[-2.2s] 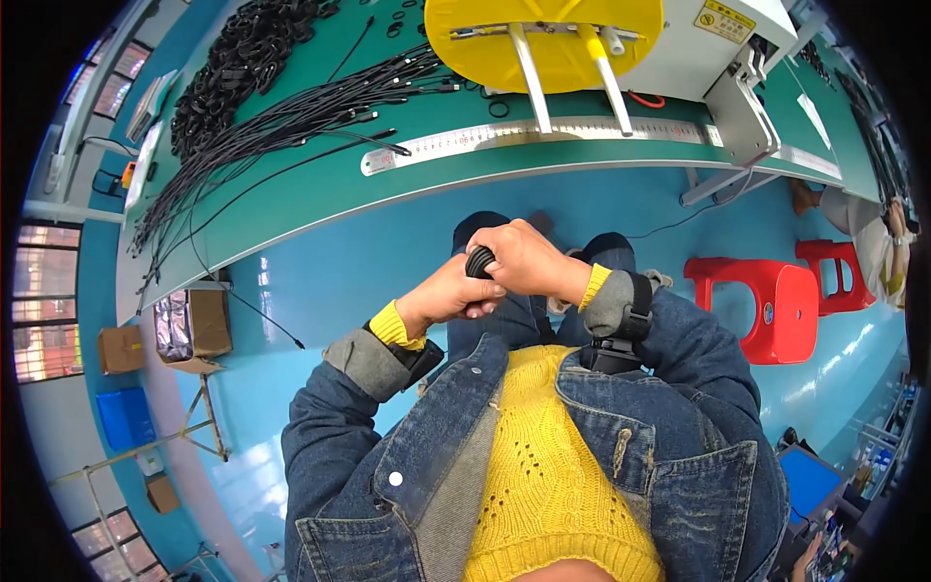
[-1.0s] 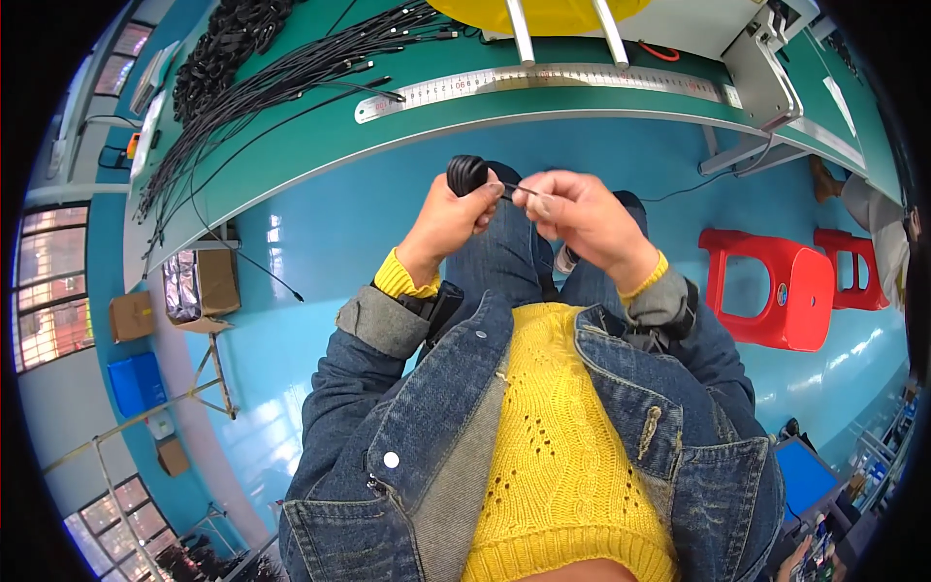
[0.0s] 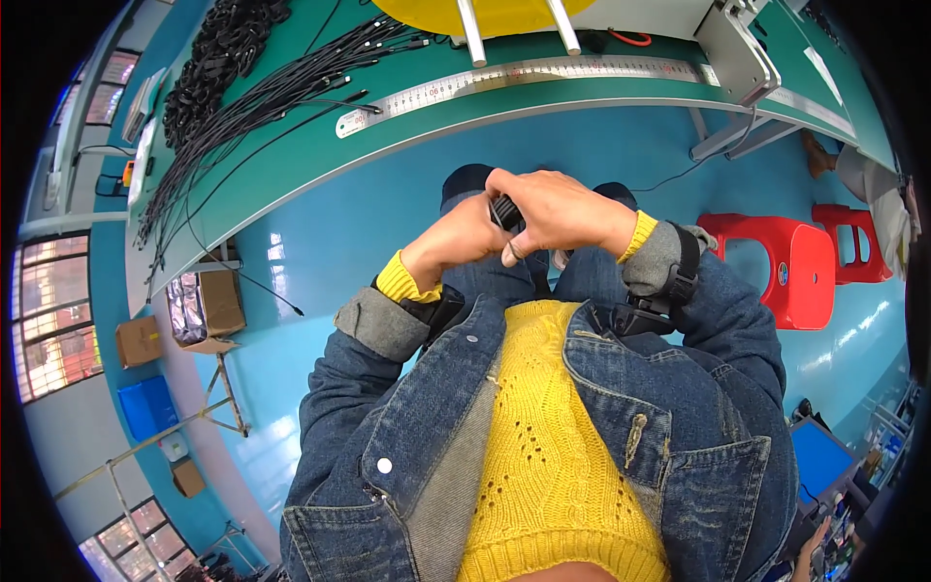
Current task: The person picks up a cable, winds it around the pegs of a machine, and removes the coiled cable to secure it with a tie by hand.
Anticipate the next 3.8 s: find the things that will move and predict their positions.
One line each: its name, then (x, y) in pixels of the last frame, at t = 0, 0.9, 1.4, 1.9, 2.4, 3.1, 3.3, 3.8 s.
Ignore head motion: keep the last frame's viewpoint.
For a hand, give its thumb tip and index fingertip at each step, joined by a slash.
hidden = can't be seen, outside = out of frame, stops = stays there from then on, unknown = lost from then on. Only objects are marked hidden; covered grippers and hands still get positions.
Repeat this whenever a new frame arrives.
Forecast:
black cable: hidden hidden hidden (267, 112) (234, 142) (186, 165) (113, 129) (351, 270)
left hand: (515, 247)/(517, 216) (522, 243)/(514, 237) (209, 95)/(213, 96) (267, 111)/(265, 107) (234, 146)/(231, 145) (183, 163)/(178, 175) (100, 171)/(109, 170) (328, 330)/(329, 318)
right hand: (517, 254)/(502, 201) (468, 220)/(493, 204) (529, 240)/(538, 244) (534, 222)/(541, 227) (547, 223)/(555, 228) (573, 219)/(578, 227) (568, 215)/(573, 222) (318, 158)/(305, 201)

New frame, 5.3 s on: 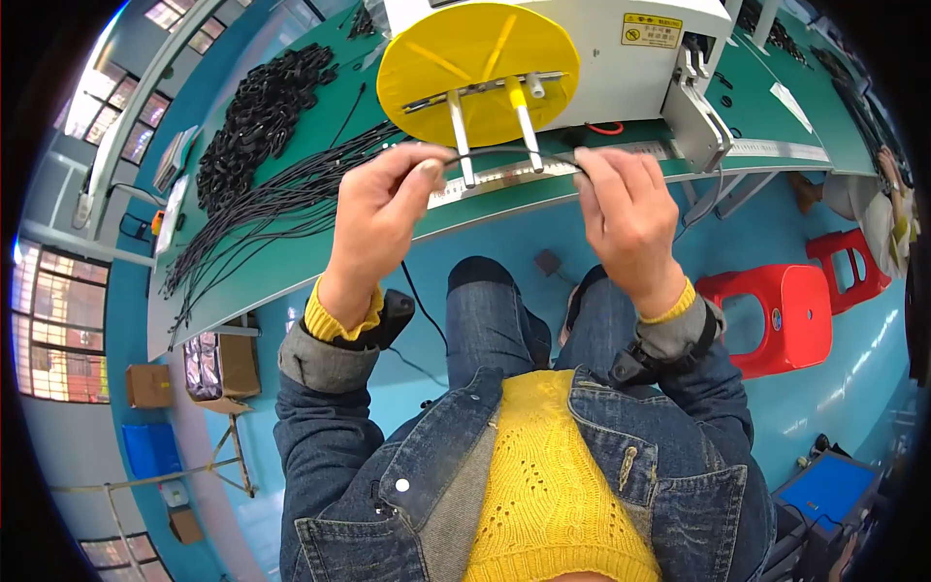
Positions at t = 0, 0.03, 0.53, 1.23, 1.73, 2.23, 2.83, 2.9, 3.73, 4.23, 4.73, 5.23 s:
black cable: (463, 154) (469, 145) (473, 108) (456, 109) (483, 118) (493, 115) (512, 122) (509, 119) (518, 133) (533, 229) (512, 286) (517, 295)
left hand: (442, 165)/(454, 154) (449, 155)/(457, 144) (460, 114)/(462, 108) (446, 123)/(449, 114) (445, 144)/(443, 127) (451, 169)/(449, 140) (498, 143)/(490, 103) (492, 140)/(478, 101) (510, 147)/(492, 136) (527, 250)/(511, 246) (524, 243)/(545, 278) (539, 307)/(539, 317)
right hand: (577, 182)/(575, 153) (577, 173)/(576, 145) (543, 119)/(548, 111) (582, 229)/(586, 231) (583, 275)/(584, 274) (574, 257)/(576, 254) (539, 154)/(553, 105) (537, 152)/(556, 91) (512, 151)/(536, 113) (541, 235)/(550, 216) (524, 258)/(528, 245) (520, 289)/(523, 275)

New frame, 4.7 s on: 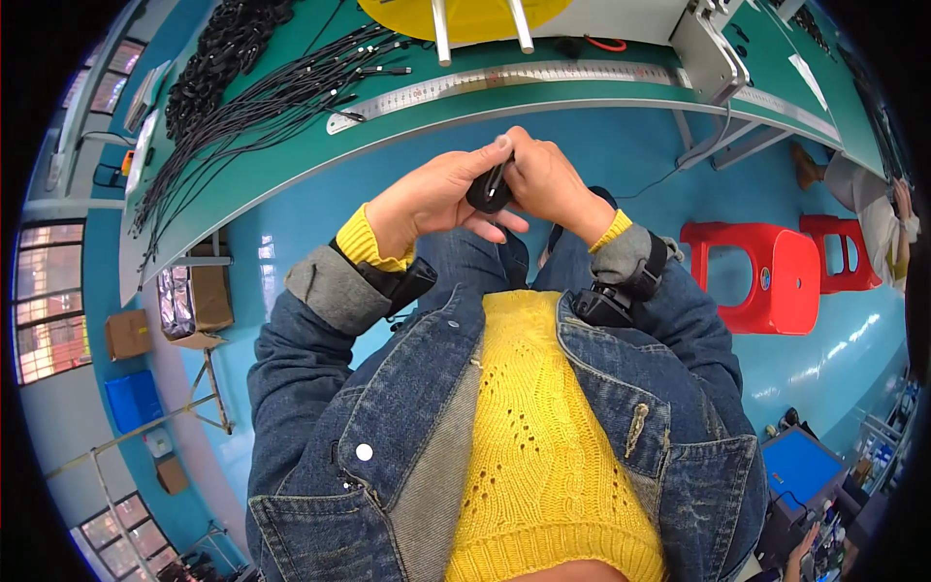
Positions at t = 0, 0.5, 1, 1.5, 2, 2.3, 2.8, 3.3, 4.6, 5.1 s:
black cable: (489, 191) (494, 201) (494, 214) (505, 223) (508, 188) (504, 173) (499, 90) (514, 84) (483, 163) (497, 176)
small black tie band: hidden hidden hidden hidden hidden hidden hidden hidden (523, 150) (508, 201)
left hand: (504, 141)/(527, 183) (519, 215)/(518, 227) (514, 240)/(508, 243) (532, 249)/(529, 245) (526, 212)/(526, 222) (527, 190)/(526, 191) (525, 89)/(527, 97) (518, 65)/(514, 69) (513, 187)/(507, 181) (518, 214)/(526, 188)
right hand: (504, 163)/(509, 150) (497, 195)/(501, 181) (499, 214)/(498, 194) (516, 233)/(503, 194) (492, 150)/(490, 155) (590, 62)/(606, 52) (567, 53)/(574, 55) (527, 74)/(531, 73) (527, 156)/(513, 138) (508, 196)/(503, 166)

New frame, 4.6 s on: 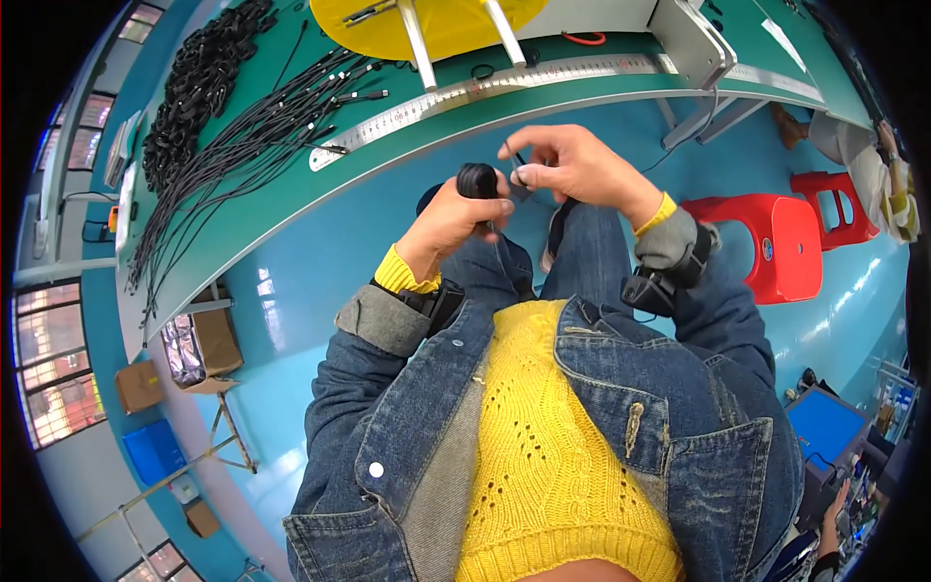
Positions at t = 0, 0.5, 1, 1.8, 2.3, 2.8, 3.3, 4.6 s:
black cable: (477, 183) (494, 196) (486, 223) hidden hidden hidden hidden hidden
black cable: hidden hidden hidden hidden (281, 168) (307, 154) (432, 26) (393, 15)
small black tie band: (518, 166) (509, 220) hidden hidden hidden hidden hidden hidden
left hand: (512, 205)/(505, 199) (521, 231)/(525, 203) (507, 245)/(514, 218) (318, 180)/(343, 194) (292, 164)/(288, 158) (344, 168)/(339, 150) (416, 47)/(413, 24) (380, 38)/(375, 18)
right hand: (523, 172)/(505, 154) (508, 216)/(498, 184) (457, 188)/(490, 180) (519, 240)/(536, 249) (522, 231)/(532, 241) (535, 146)/(531, 101) (564, 63)/(563, 32) (570, 156)/(572, 159)

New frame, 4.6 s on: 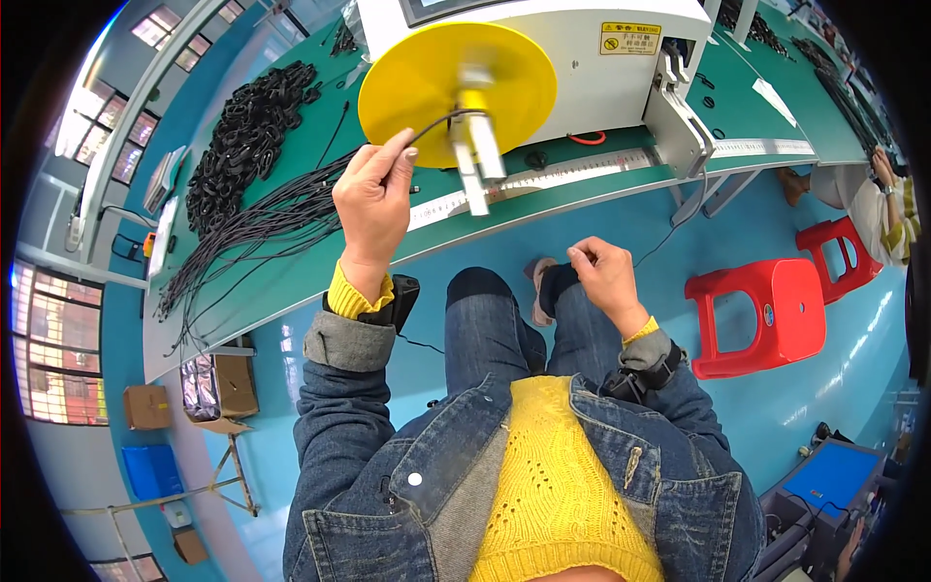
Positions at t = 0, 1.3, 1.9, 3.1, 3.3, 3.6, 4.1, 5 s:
black cable: (425, 132) (477, 148) (491, 157) (505, 302) (509, 313) (497, 341) (506, 324) (457, 285)
small black tie band: (499, 177) (499, 177) (499, 177) (499, 177) (499, 177) (499, 177) (499, 177) (486, 196)
left hand: (414, 153)/(410, 134) (461, 166)/(436, 123) (479, 178)/(468, 137) (488, 250)/(518, 274) (517, 271)/(545, 306) (528, 335)/(527, 342) (530, 332)/(528, 336) (484, 281)/(484, 281)
right hand: (572, 252)/(574, 254) (497, 179)/(535, 104) (487, 192)/(508, 120) (521, 282)/(524, 270) (520, 292)/(523, 279) (522, 314)/(523, 298) (520, 312)/(515, 295) (491, 199)/(493, 194)

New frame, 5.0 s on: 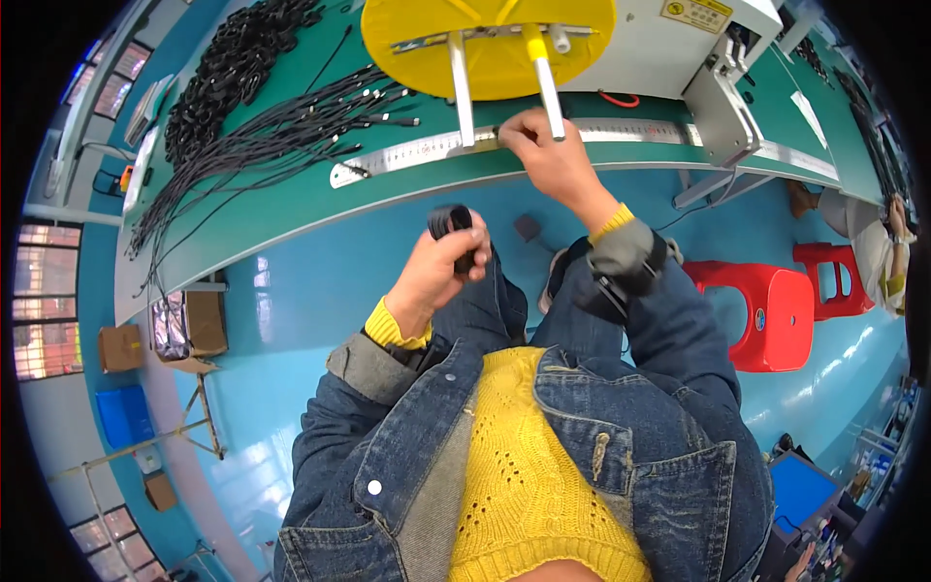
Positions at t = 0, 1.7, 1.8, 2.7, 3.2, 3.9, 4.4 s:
black cable: (452, 230) (510, 270) (507, 271) (506, 271) (504, 270) (487, 292) (491, 281)
left hand: (485, 230)/(484, 230) (528, 295)/(537, 239) (530, 297)/(539, 234) (505, 221)/(538, 235) (522, 287)/(533, 273) (486, 239)/(519, 284) (490, 243)/(510, 278)
right hand: (504, 139)/(507, 133) (504, 300)/(507, 264) (500, 303)/(502, 269) (500, 303)/(509, 222) (532, 231)/(536, 235) (491, 259)/(500, 269) (493, 272)/(495, 276)

